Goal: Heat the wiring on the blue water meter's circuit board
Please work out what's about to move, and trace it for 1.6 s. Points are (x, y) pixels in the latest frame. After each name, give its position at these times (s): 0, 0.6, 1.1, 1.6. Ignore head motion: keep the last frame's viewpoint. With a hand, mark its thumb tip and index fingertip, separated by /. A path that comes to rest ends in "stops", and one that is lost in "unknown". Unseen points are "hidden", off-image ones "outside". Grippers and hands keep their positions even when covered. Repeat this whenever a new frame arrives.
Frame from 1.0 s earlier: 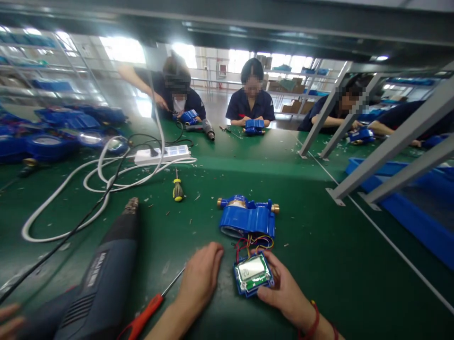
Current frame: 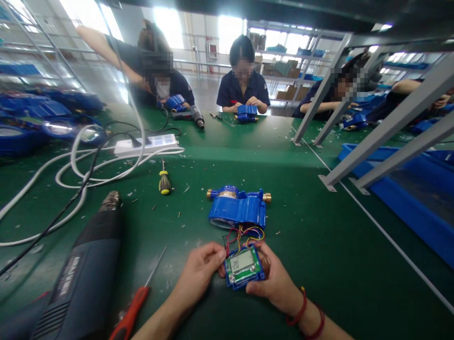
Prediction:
left hand: (227, 250)/(228, 262) (228, 260)/(227, 252) (230, 255)/(225, 252) (235, 256)/(228, 247)

